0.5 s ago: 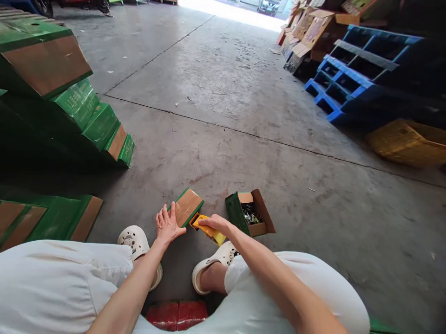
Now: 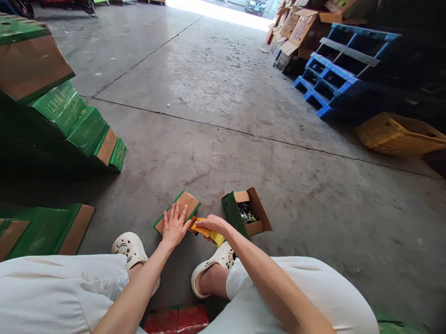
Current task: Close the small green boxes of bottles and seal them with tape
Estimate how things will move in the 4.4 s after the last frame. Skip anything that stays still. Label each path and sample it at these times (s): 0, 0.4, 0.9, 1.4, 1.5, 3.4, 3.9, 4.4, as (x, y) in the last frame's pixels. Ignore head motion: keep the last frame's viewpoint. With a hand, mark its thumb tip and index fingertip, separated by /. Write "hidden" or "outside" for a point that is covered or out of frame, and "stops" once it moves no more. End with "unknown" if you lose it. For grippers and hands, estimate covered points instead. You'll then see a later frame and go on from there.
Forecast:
yellow tape dispenser: hidden (203, 227) (205, 223) (222, 205) (222, 205) (236, 199) (285, 193) (302, 205)
small green cardboard box: (178, 213) (179, 214) (183, 218) (201, 230) (201, 230) hidden (106, 188) (106, 188)
left hand: (186, 221)/(185, 206) (181, 205)/(172, 202) (188, 218)/(178, 207) (207, 247)/(207, 224) (207, 246)/(206, 223) unknown

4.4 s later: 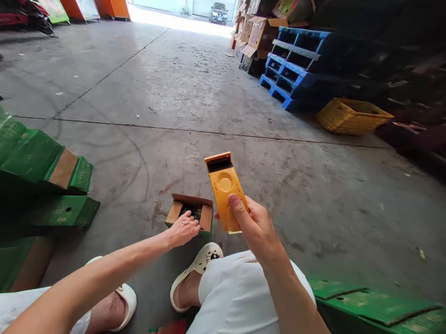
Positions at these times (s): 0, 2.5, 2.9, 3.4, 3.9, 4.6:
yellow tape dispenser: (227, 191) (201, 224) (197, 210) stops
right hand: (228, 192)/(223, 208) (191, 225)/(195, 226) (184, 223)/(194, 217) stops

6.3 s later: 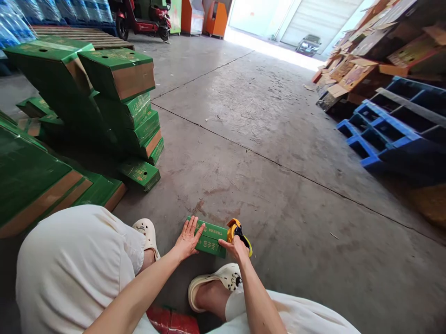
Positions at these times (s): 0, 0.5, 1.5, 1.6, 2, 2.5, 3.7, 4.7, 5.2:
yellow tape dispenser: (238, 236) (234, 231) (223, 220) (220, 220) (216, 220) hidden (215, 220) stops
left hand: (196, 252)/(204, 224) (195, 253)/(205, 224) (202, 245)/(210, 223) (203, 245)/(209, 221) (202, 230)/(199, 205) (201, 230)/(203, 212) (203, 235)/(205, 209) (204, 233)/(205, 212) (204, 233)/(205, 215)

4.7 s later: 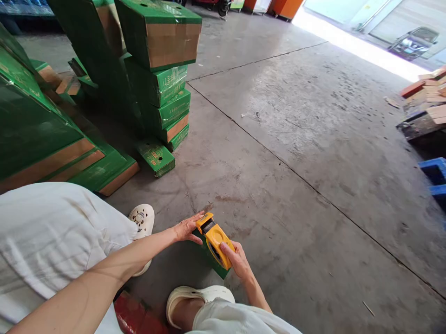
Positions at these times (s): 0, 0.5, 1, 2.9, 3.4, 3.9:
yellow tape dispenser: (216, 240) (216, 240) (214, 243) hidden hidden (222, 256)
left hand: (202, 246)/(211, 222) (202, 247)/(210, 225) (203, 242)/(209, 226) (204, 221)/(200, 223) (204, 220)/(201, 220) (176, 200)/(174, 202)

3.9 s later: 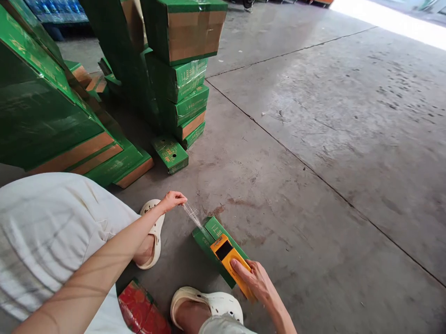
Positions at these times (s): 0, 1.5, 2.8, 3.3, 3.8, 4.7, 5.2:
left hand: (187, 199)/(185, 201) (201, 222)/(202, 215) (207, 244)/(212, 229) (200, 254)/(211, 236) (204, 253)/(213, 234) (208, 247)/(217, 227) (208, 248)/(217, 228)
right hand: (230, 259)/(240, 276) (236, 266)/(240, 280) (237, 261)/(238, 276) (238, 266)/(240, 279) (236, 269)/(239, 281) stops

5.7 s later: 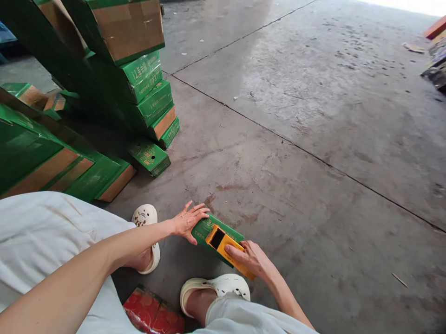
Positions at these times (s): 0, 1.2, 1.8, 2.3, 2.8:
yellow tape dispenser: (228, 249) (232, 255) (246, 267) (246, 268) (234, 275)
small green cardboard box: (217, 238) (216, 236) (217, 240) (211, 239) (199, 239)
left hand: (197, 245)/(209, 218) (209, 250)/(222, 224) (208, 249)/(221, 225) (220, 262)/(235, 235) (205, 262)/(223, 236)
right hand: (225, 246)/(242, 257) (227, 252)/(243, 266) (245, 264)/(260, 279) (243, 264)/(256, 280) (236, 273)/(247, 286)

